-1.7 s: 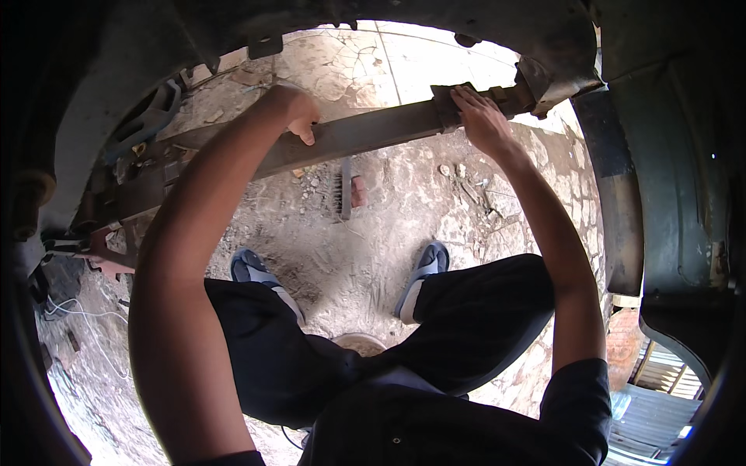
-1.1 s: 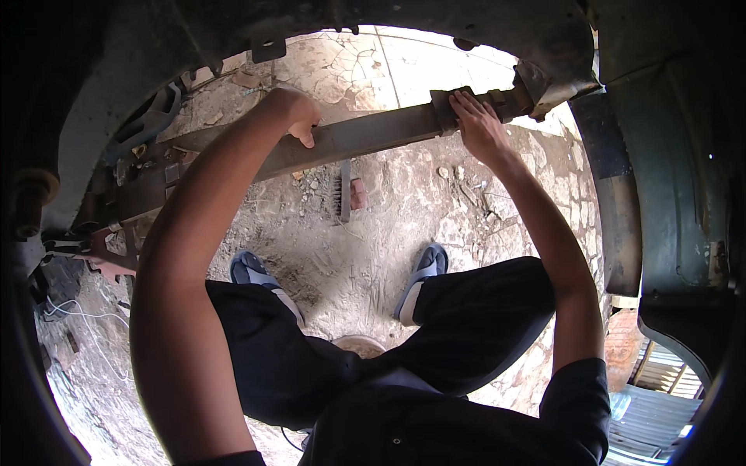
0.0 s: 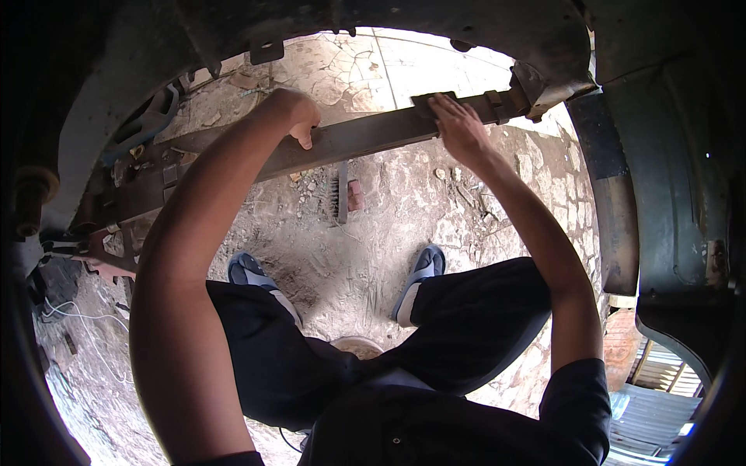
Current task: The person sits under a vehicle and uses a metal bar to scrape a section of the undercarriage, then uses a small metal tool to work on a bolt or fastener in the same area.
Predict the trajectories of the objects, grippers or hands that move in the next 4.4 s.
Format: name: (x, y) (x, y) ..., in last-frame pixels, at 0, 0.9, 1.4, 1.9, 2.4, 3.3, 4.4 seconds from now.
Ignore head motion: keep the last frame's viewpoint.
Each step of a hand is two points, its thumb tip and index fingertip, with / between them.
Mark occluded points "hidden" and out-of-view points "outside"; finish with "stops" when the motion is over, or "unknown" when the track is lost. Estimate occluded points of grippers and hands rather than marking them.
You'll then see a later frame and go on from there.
dark piece of sandpaper: (431, 103) (454, 96) stops
right hand: (443, 118)/(432, 100) (463, 113)/(455, 93) (464, 115)/(455, 94) (460, 115)/(452, 95) (466, 110)/(458, 92) stops

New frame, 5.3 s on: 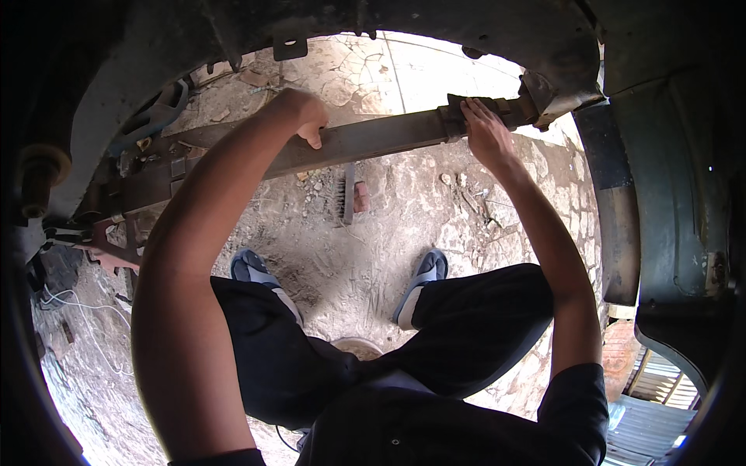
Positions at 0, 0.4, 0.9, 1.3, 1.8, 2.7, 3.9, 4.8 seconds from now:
dark piece of sandpaper: (465, 104) (463, 104) (466, 102) (444, 105) (438, 107) (444, 105) (446, 107) (439, 106)
right hand: (470, 119)/(463, 101) (467, 118)/(459, 100) (475, 119)/(464, 99) (450, 123)/(440, 104) (446, 123)/(436, 106) (452, 122)/(443, 104) stops

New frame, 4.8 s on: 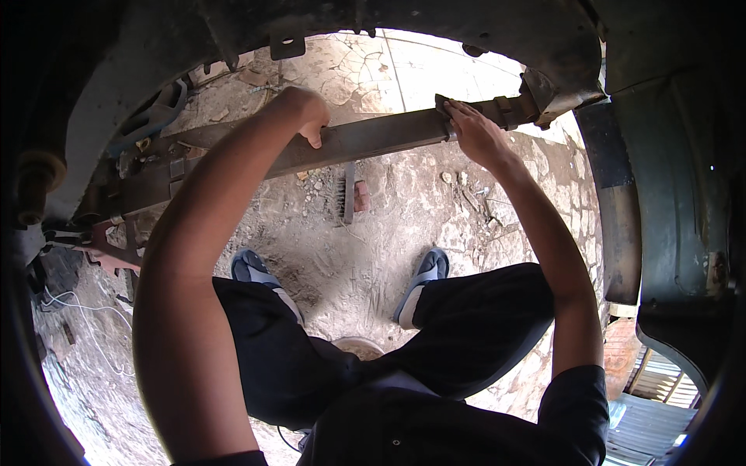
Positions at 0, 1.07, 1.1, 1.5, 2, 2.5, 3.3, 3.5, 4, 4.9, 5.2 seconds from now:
dark piece of sandpaper: (445, 105) (453, 108) (448, 109) (455, 105) (460, 103) (461, 103) (458, 106) (451, 102) (446, 105) (458, 102) (459, 101)

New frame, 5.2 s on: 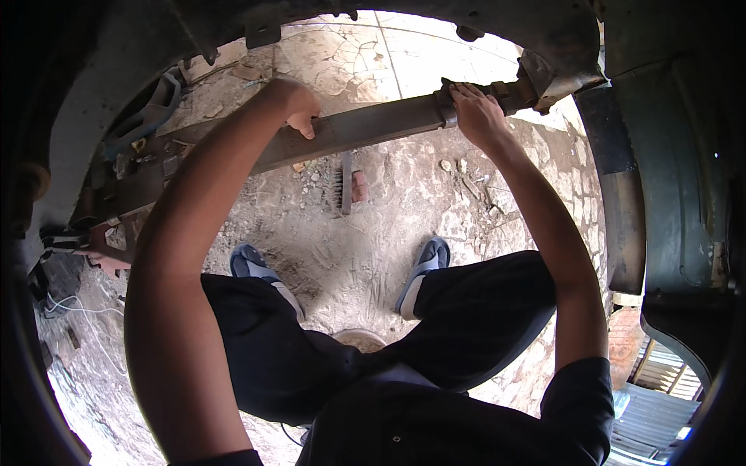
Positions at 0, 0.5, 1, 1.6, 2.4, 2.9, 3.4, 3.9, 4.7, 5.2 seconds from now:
dark piece of sandpaper: (451, 87) (441, 92) (443, 90) (444, 91) (431, 94) (438, 91) (455, 88) (449, 89) (441, 92) (439, 91)
right hand: (458, 101)/(451, 85) (451, 105)/(447, 90) (456, 107)/(448, 90) (454, 108)/(448, 89) (442, 108)/(434, 92) (448, 104)/(442, 89) (461, 104)/(454, 86) (457, 105)/(451, 87) stops

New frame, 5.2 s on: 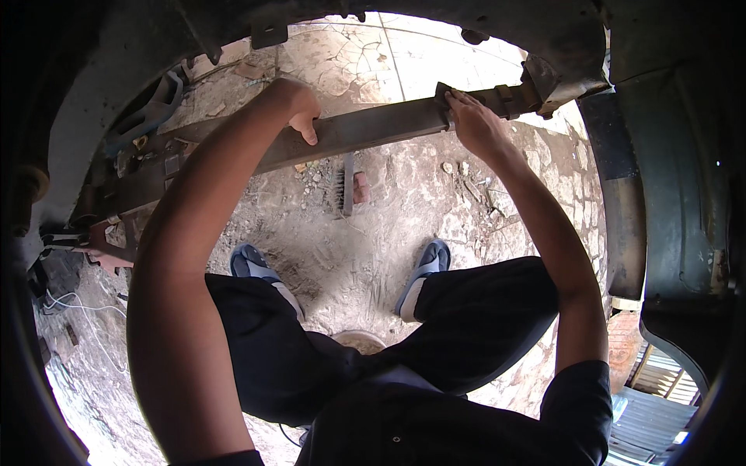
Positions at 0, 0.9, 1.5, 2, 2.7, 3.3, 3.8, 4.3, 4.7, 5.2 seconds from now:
dark piece of sandpaper: (445, 93) (466, 90) (458, 93) (454, 92) (457, 92) (459, 94) (460, 92) (446, 95) stops

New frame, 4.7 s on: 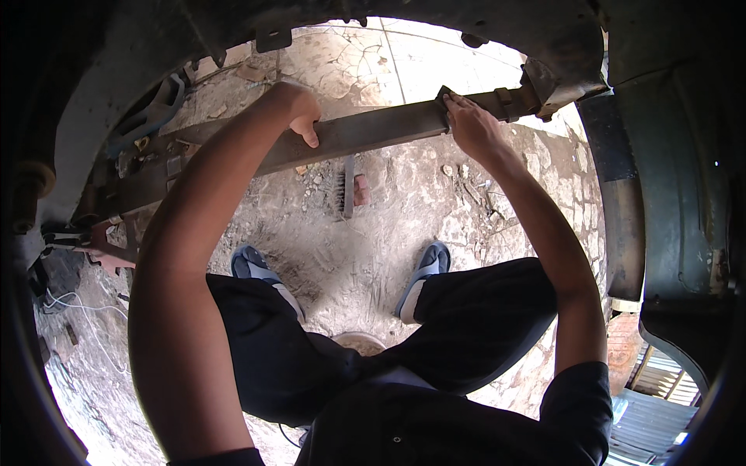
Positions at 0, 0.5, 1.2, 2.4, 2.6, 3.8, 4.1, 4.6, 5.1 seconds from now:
dark piece of sandpaper: (445, 97) (450, 94) (441, 96) (462, 94) (444, 98) (456, 97) (462, 95) (446, 97) (460, 94)

